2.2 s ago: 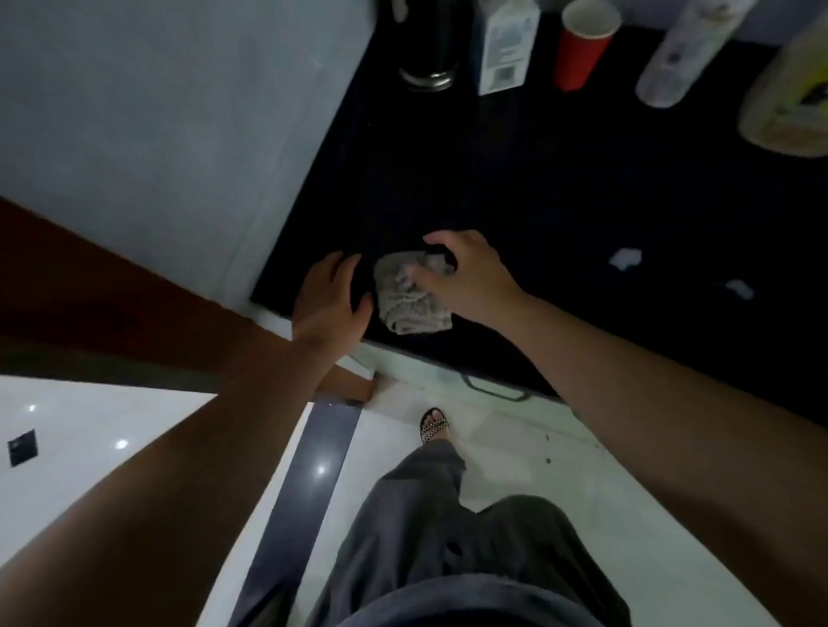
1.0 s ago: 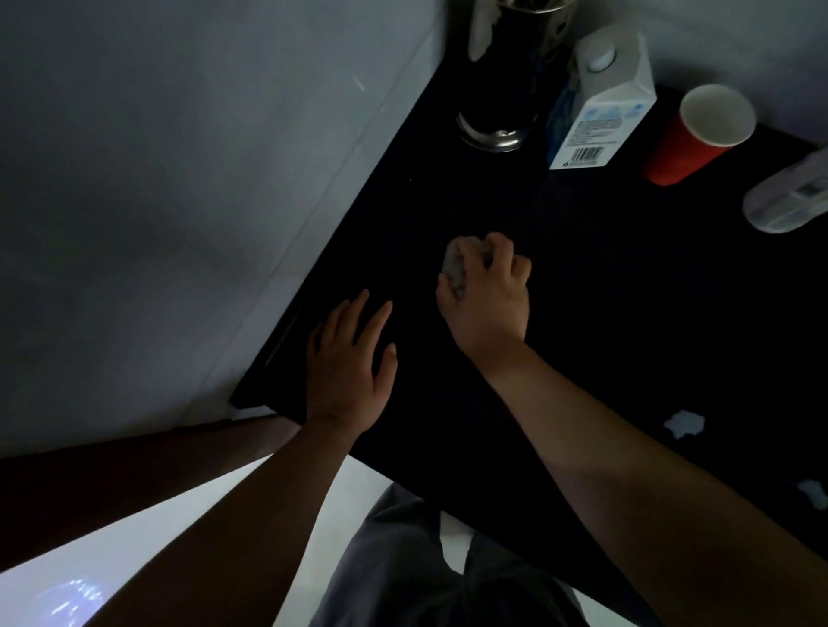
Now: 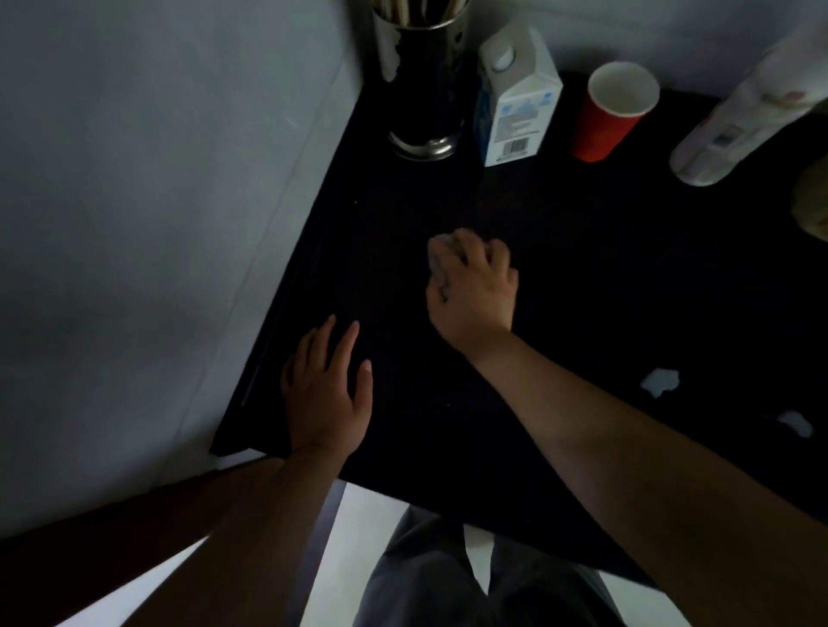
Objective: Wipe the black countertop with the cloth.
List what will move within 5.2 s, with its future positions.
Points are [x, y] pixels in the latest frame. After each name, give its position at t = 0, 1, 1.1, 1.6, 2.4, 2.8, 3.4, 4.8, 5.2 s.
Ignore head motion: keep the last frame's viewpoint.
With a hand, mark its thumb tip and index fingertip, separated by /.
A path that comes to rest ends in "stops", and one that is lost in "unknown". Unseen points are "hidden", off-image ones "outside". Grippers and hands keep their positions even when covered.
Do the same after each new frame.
grey cleaning cloth: [445, 261] [480, 217] [492, 249] [502, 292] [551, 316] [581, 450] [680, 380] [643, 284] [603, 312]
left hand: [366, 362]/[354, 327] [443, 297]/[430, 263] [443, 295]/[429, 262] [442, 298]/[430, 263] [505, 419]/[483, 379] [504, 420]/[484, 379] [563, 378]/[561, 339] [550, 345]/[536, 308] [554, 348]/[539, 309]
right hand: [433, 281]/[436, 243] [466, 238]/[476, 206] [487, 272]/[484, 239] [497, 314]/[496, 281] [544, 335]/[544, 301] [592, 486]/[576, 441] [664, 389]/[685, 358] [637, 299]/[635, 266] [600, 335]/[600, 297]

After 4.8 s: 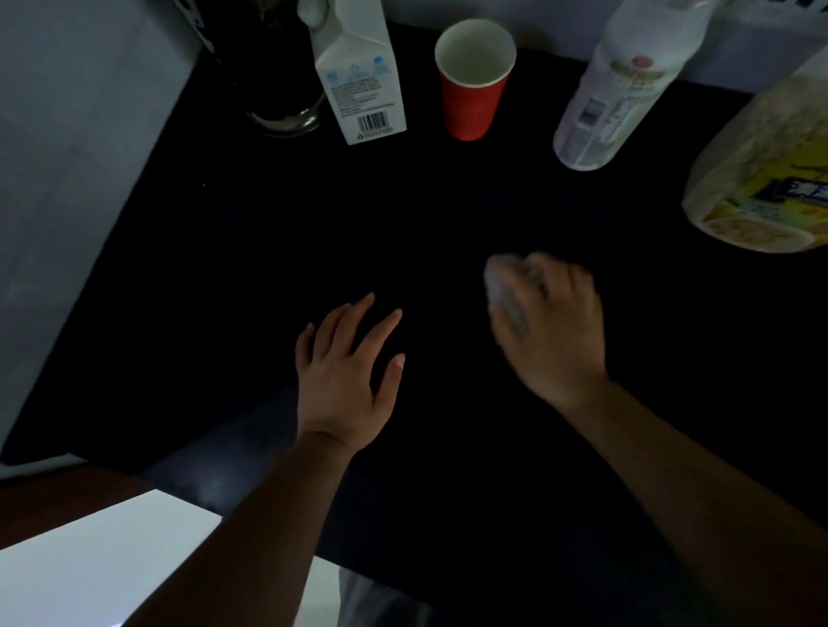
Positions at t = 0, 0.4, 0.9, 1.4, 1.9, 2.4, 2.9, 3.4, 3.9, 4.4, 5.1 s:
grey cleaning cloth: [508, 287] [458, 318] [492, 464] [620, 533] [625, 476] [638, 411] [584, 344] [584, 325] [672, 388] [723, 316] [759, 518]
left hand: [397, 353]/[391, 310] [400, 357]/[395, 311] [423, 406]/[437, 364] [520, 457]/[535, 412] [518, 455]/[535, 409] [521, 433]/[530, 391] [492, 323]/[490, 279] [492, 324]/[489, 280] [603, 349]/[607, 308] [648, 368]/[654, 320] [647, 390]/[666, 349]
right hand: [495, 304]/[499, 266] [445, 345]/[453, 301] [471, 487]/[492, 442] [588, 543]/[627, 511] [602, 494]/[628, 455] [619, 431]/[630, 390] [564, 368]/[573, 323] [566, 345]/[576, 304] [651, 405]/[666, 367] [706, 333]/[721, 294] [732, 531]/[760, 492]

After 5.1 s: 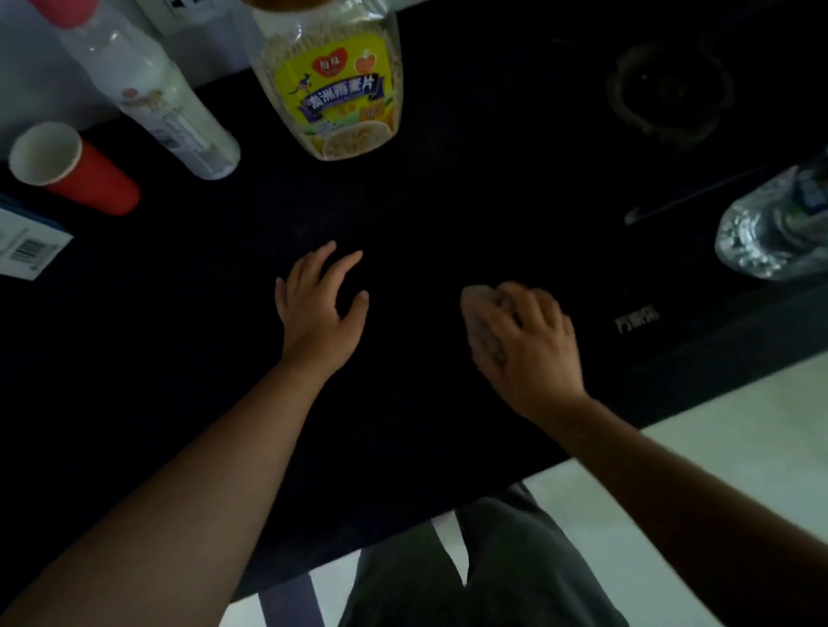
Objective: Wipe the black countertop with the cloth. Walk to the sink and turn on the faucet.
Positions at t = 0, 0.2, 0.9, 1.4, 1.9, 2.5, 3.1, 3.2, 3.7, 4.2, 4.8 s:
grey cleaning cloth: [484, 317] [479, 291] [361, 375] [367, 407] [519, 525] outside outside outside outside outside outside
left hand: [365, 291]/[359, 254] [353, 374]/[353, 334] [302, 461]/[306, 417] [299, 463]/[305, 417] [351, 483]/[351, 428] outside outside outside outside outside outside
right hand: [474, 339]/[477, 299] [457, 310]/[473, 274] [342, 393]/[361, 352] [346, 427]/[365, 372] [519, 503]/[526, 460] outside outside outside outside outside outside

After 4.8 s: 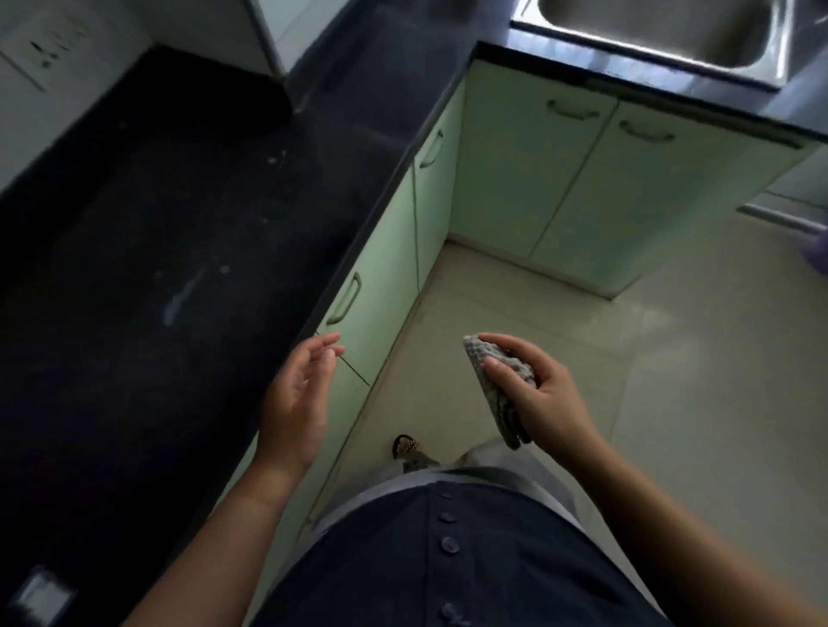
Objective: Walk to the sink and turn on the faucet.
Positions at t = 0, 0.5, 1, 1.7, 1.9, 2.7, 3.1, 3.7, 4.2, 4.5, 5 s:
grey cleaning cloth: [499, 384] [333, 253] [210, 359] [128, 368] [101, 395] [51, 382] [52, 398] [33, 362] [74, 338] [77, 365] [124, 349]
left hand: [328, 351]/[343, 335] [214, 330]/[220, 312] [153, 435]/[126, 445] [150, 441]/[116, 452] [151, 440]/[117, 448] [21, 508]/outside [19, 506]/outside [23, 505]/outside [20, 504]/outside [46, 483]/[32, 466] [109, 423]/[91, 404]
right hand: [483, 361]/[475, 340] [312, 253]/[296, 246] [218, 369]/[192, 367] [136, 377]/[119, 368] [107, 407]/[86, 395] [47, 396]/[38, 375] [51, 414]/[43, 398] [32, 375]/[17, 361] [71, 351]/[61, 331] [79, 379]/[68, 362] [123, 367]/[118, 346]

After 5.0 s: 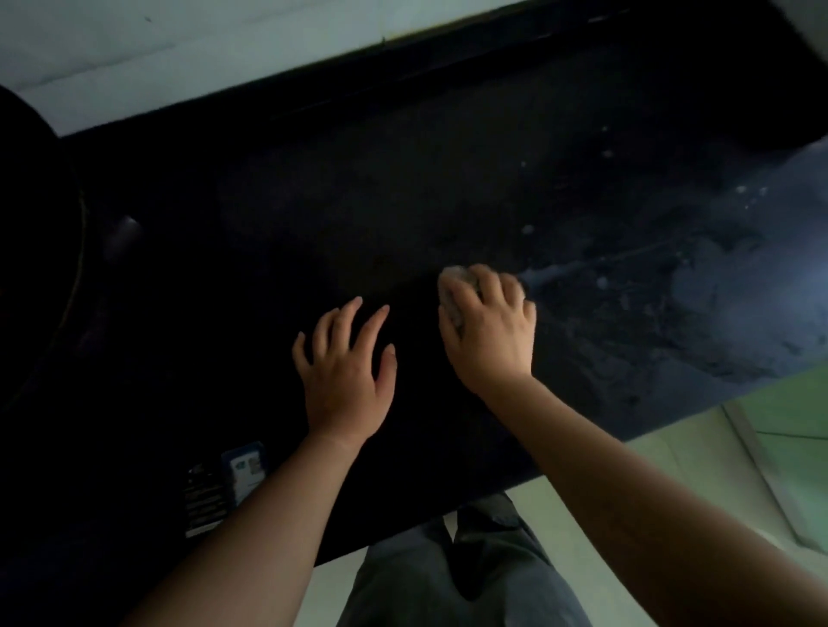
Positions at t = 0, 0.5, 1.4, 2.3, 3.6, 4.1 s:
grey cleaning cloth: [454, 291] [506, 264] [557, 212] [494, 195] [656, 246] [673, 253]
left hand: [388, 349]/[381, 312] [387, 347]/[380, 311] [433, 265]/[418, 238] [435, 233]/[412, 207] [536, 306]/[527, 270] [536, 305]/[526, 270]
right hand: [443, 311]/[448, 280] [491, 277]/[503, 249] [546, 222]/[552, 193] [496, 212]/[480, 185] [645, 250]/[656, 223] [659, 257]/[672, 232]

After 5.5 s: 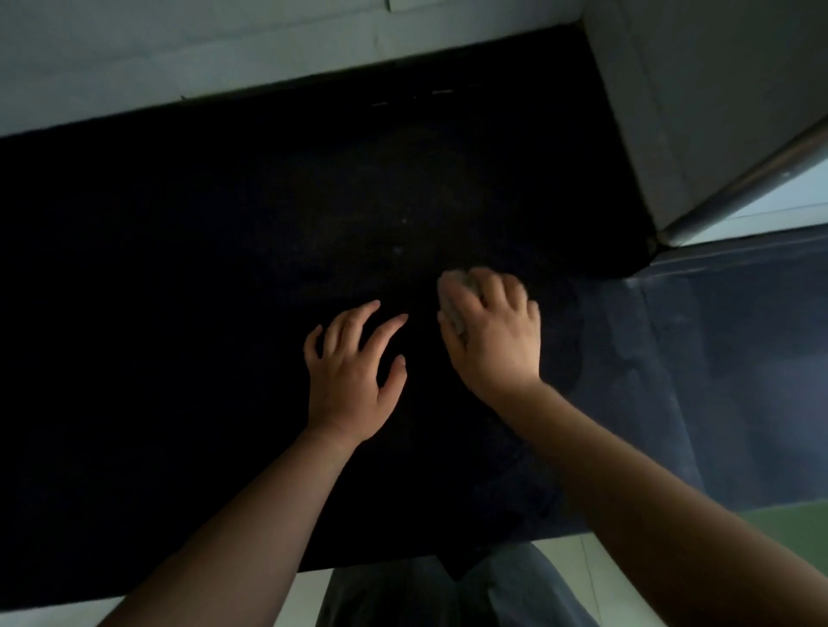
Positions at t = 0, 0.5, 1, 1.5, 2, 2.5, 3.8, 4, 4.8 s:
grey cleaning cloth: [455, 296] [415, 274] [365, 233] [348, 181] [474, 187] [543, 235] [297, 366] [230, 409] [227, 482]
left hand: [400, 357]/[400, 317] [338, 305]/[327, 272] [320, 298]/[302, 262] [319, 296]/[302, 261] [375, 282]/[367, 249] [409, 297]/[402, 260] [148, 484]/[148, 439] stops
right hand: [446, 314]/[451, 281] [407, 295]/[412, 265] [357, 251]/[362, 222] [341, 196]/[348, 168] [464, 198]/[479, 165] [528, 241]/[544, 216] [283, 377]/[298, 344] [214, 428]/[226, 392] [206, 506]/[223, 457]

